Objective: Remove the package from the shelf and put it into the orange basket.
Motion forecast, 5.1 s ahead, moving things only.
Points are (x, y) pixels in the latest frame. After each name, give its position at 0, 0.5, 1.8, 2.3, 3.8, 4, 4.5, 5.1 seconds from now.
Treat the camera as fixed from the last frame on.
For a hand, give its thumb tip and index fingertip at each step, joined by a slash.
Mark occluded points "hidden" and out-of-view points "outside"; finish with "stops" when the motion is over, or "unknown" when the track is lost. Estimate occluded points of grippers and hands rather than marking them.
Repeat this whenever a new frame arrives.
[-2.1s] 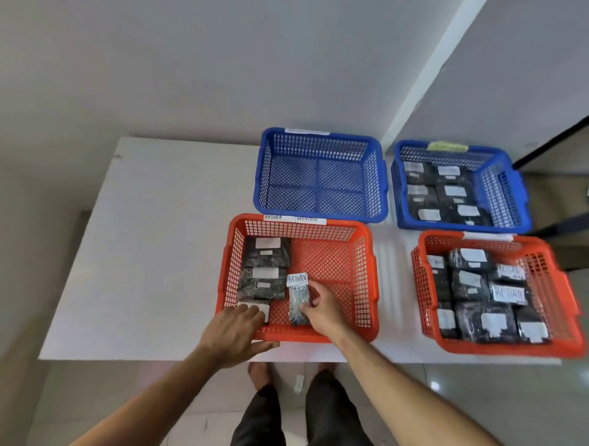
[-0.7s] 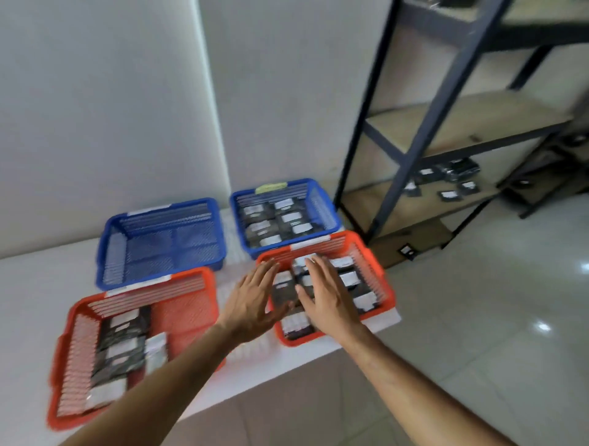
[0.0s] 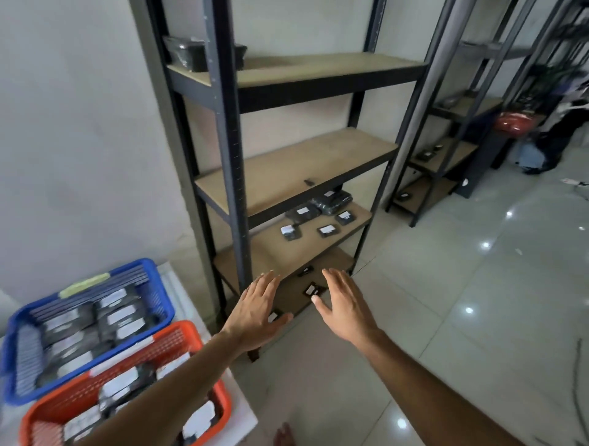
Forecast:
small black package with RETURN label: (290, 232) (290, 232) (289, 233) (306, 230) (25, 436) outside outside outside
left hand: (292, 312)/(278, 272) (305, 219)/(294, 197) (291, 202)/(279, 194) (292, 206)/(276, 196) outside outside outside outside
right hand: (316, 294)/(327, 270) (340, 235)/(344, 229) (289, 233)/(294, 229) (309, 230)/(305, 227) (28, 442)/(27, 430) outside outside outside

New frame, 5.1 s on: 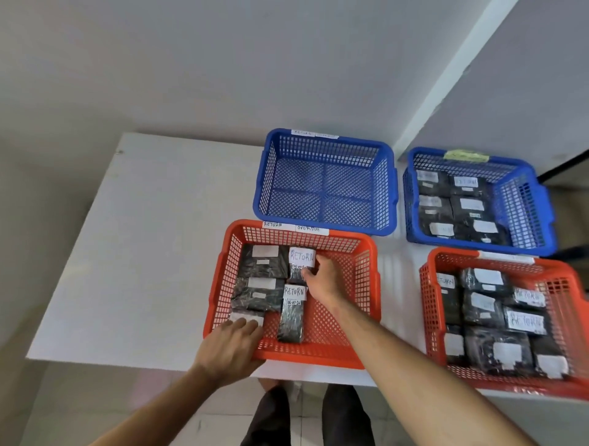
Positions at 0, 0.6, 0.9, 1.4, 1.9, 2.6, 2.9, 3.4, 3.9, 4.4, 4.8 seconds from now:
left hand: (264, 357)/(252, 348) (359, 320)/(343, 272) (558, 359)/(542, 289) outside outside outside outside outside outside outside outside
right hand: (302, 270)/(305, 260) (375, 287)/(383, 260) (582, 345)/outside outside outside outside outside outside outside outside outside

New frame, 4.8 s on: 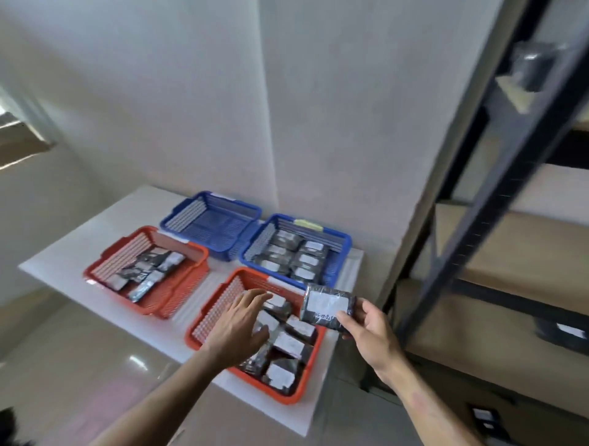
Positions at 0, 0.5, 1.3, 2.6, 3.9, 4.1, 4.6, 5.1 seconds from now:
flat glossy black package with white label: (328, 306) (208, 274) (154, 299) stops
left hand: (268, 328)/(271, 297) (160, 303)/(160, 291) (126, 301)/(128, 297) (292, 355)/(313, 306) outside outside outside outside
right hand: (337, 316)/(338, 304) (210, 275)/(218, 263) (158, 297)/(162, 286) (330, 360)/(357, 339) outside outside outside outside

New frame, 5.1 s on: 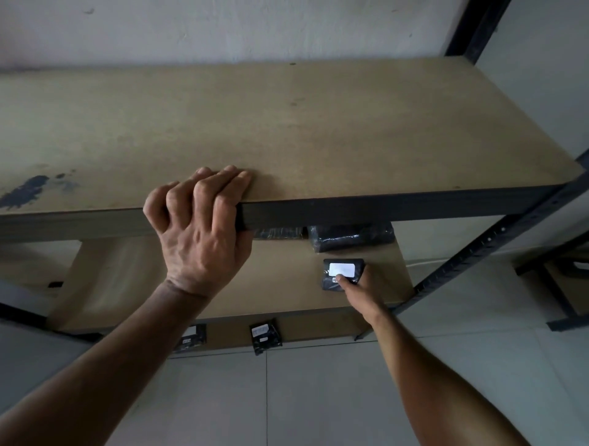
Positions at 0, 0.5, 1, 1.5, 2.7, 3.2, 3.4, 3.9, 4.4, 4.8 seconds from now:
flat black package with two white labels: (342, 274) (321, 306) outside outside outside outside outside outside outside hidden
left hand: (241, 203)/(234, 170) (233, 251)/(234, 178) outside outside outside outside outside outside outside outside
right hand: (338, 277)/(350, 271) (330, 317)/(335, 297) outside outside outside outside outside outside outside outside

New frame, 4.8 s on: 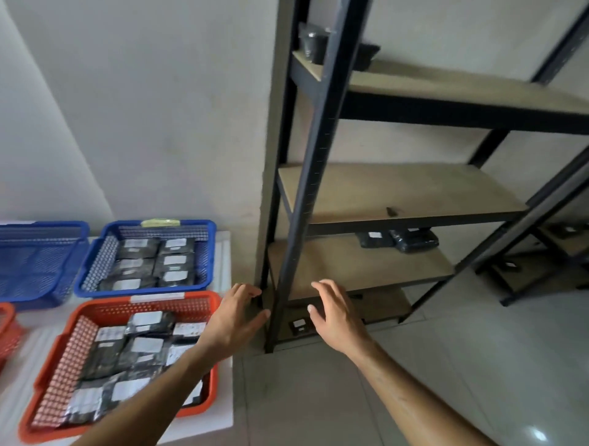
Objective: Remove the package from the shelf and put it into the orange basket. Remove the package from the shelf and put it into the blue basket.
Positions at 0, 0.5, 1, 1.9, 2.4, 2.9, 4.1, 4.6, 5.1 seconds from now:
crinkled shiny dark package with white label: (300, 326) (300, 326) (300, 326) (301, 325) (303, 321) (322, 325) (62, 260) outside outside
left hand: (269, 312)/(260, 295) (314, 270)/(289, 251) (311, 268)/(289, 252) (278, 316)/(277, 317) (279, 316)/(277, 315) (296, 332)/(281, 314) outside outside outside
right hand: (312, 305)/(316, 284) (356, 301)/(359, 287) (347, 311)/(348, 300) (301, 330)/(310, 324) (306, 326)/(305, 319) (328, 325)/(327, 318) (80, 259)/(82, 235) outside outside

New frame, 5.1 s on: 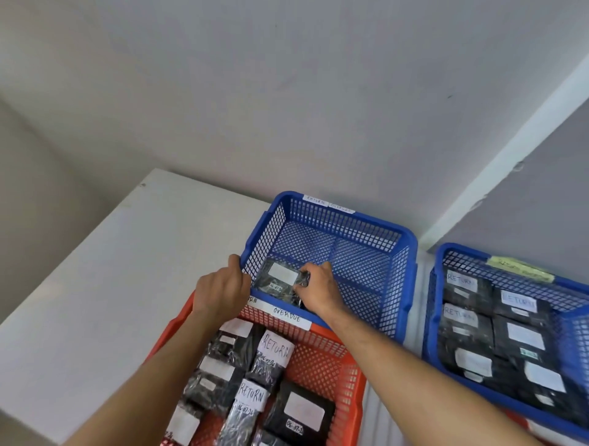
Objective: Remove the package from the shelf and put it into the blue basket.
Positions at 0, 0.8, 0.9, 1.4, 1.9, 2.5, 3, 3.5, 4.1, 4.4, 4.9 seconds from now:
thick square black package with white label: (581, 413) (581, 413) (581, 413) (581, 413) (581, 413) (581, 413) (563, 402) (557, 398) outside outside outside
left hand: (246, 272)/(237, 268) outside/(556, 396) outside outside outside outside/(562, 436) (551, 423)/(547, 426) (550, 422)/(550, 430) outside outside outside
right hand: (294, 286)/(302, 272) outside outside outside outside outside (567, 403)/(568, 404) (553, 400)/(557, 390) outside outside outside

